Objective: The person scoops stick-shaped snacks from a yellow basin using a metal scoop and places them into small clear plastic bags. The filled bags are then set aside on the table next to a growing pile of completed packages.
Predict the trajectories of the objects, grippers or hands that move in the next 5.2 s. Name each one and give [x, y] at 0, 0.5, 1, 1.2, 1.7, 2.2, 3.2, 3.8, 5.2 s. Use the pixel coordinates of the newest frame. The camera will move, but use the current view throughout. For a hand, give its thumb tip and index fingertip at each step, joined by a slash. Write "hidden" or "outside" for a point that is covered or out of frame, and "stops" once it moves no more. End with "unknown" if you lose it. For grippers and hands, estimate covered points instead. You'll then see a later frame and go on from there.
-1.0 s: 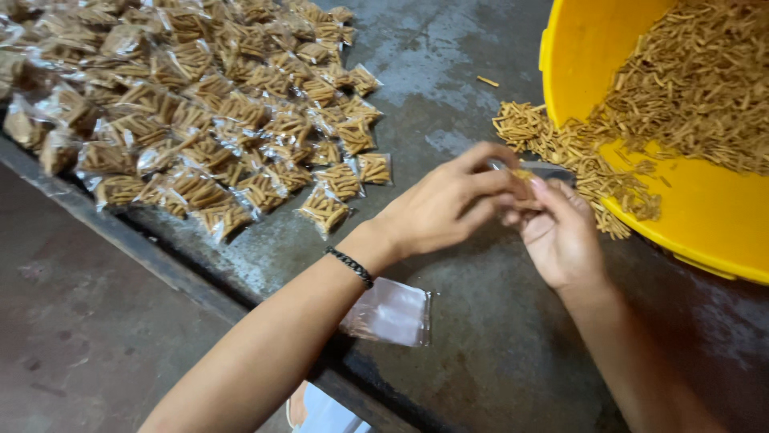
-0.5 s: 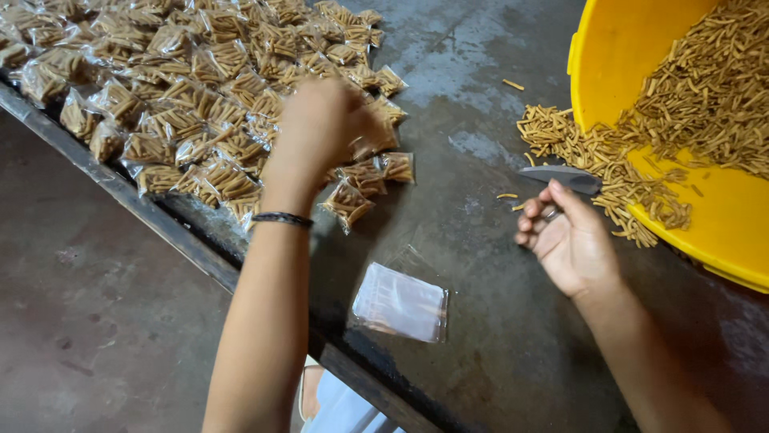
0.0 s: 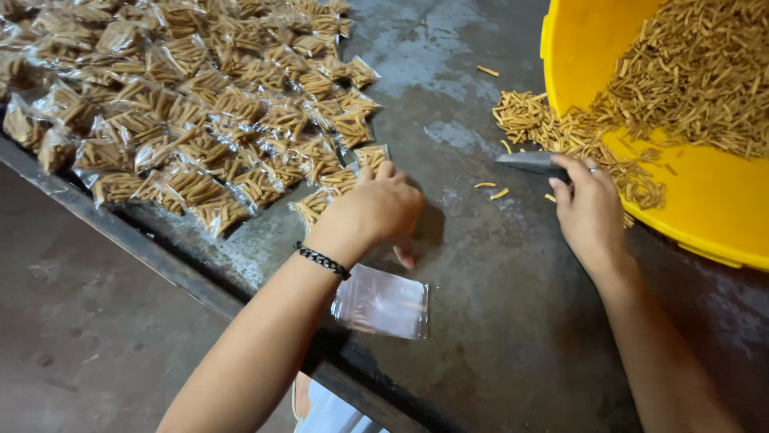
metal scoop: [537, 164] [495, 240] [570, 168] [578, 167] [691, 171] [587, 165] [567, 156] [555, 156] [534, 166]
small clear plastic bag: [398, 253] [408, 233] [451, 208] [453, 194] [452, 200] [464, 201] [459, 191] [465, 191] [469, 189]
scoopful of stick snacks: hidden hidden hidden hidden hidden hidden [546, 150] [537, 155] [516, 170]
left hand: [411, 274]/[407, 217] [423, 257]/[421, 235] [451, 186]/[449, 198] [459, 185]/[445, 187] [444, 182]/[449, 188] [457, 179]/[455, 181] [455, 175]/[454, 187] [470, 181]/[478, 181] [481, 163]/[478, 175]
right hand: [556, 181]/[554, 156] [516, 241]/[507, 242] [589, 173]/[591, 181] [609, 173]/[605, 174] [728, 180]/[732, 186] [611, 191]/[599, 184] [584, 168]/[589, 165] [574, 165]/[578, 164] [549, 171]/[546, 171]

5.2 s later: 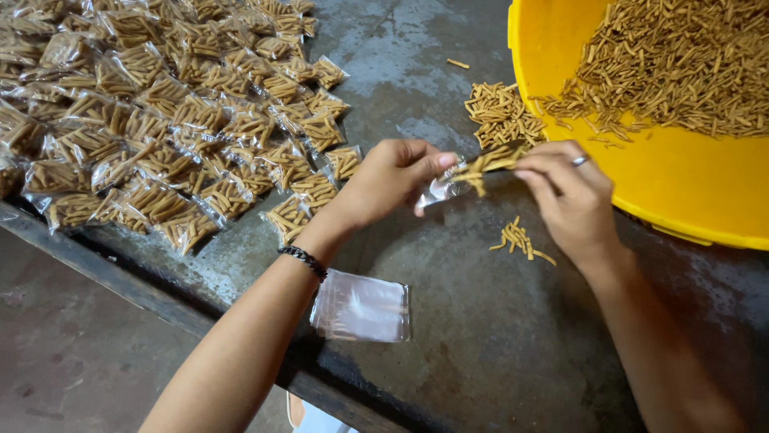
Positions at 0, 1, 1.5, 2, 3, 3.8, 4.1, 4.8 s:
metal scoop: [499, 164] [531, 151] [509, 157] stops
small clear plastic bag: [441, 188] [454, 205] [475, 212] [476, 222] [488, 216] [490, 223] [484, 222] [485, 227]
scoopful of stick snacks: [487, 166] [459, 194] [475, 208] [474, 218] [485, 215] [487, 218] [483, 218] [483, 225]
left hand: [451, 161]/[450, 173] [470, 216]/[473, 213] [485, 228]/[486, 212] [486, 245]/[502, 229] [492, 250]/[501, 225] [493, 240]/[496, 220] [491, 235]/[491, 230] [492, 243]/[487, 227]
right hand: [519, 165]/[517, 165] [554, 159]/[555, 155] [486, 187]/[484, 175] [510, 167]/[511, 157] [518, 184]/[516, 181] [498, 196]/[496, 188] [495, 204]/[499, 209] [483, 218]/[489, 209]

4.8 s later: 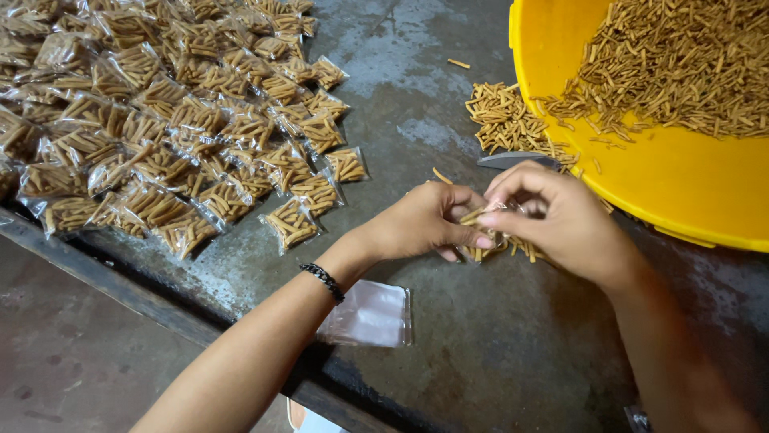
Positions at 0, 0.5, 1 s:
left hand: [494, 246]/[488, 229] [491, 232]/[502, 233] [493, 236]/[509, 205]
right hand: [485, 221]/[491, 211] [489, 216]/[495, 197] [497, 198]/[501, 203]

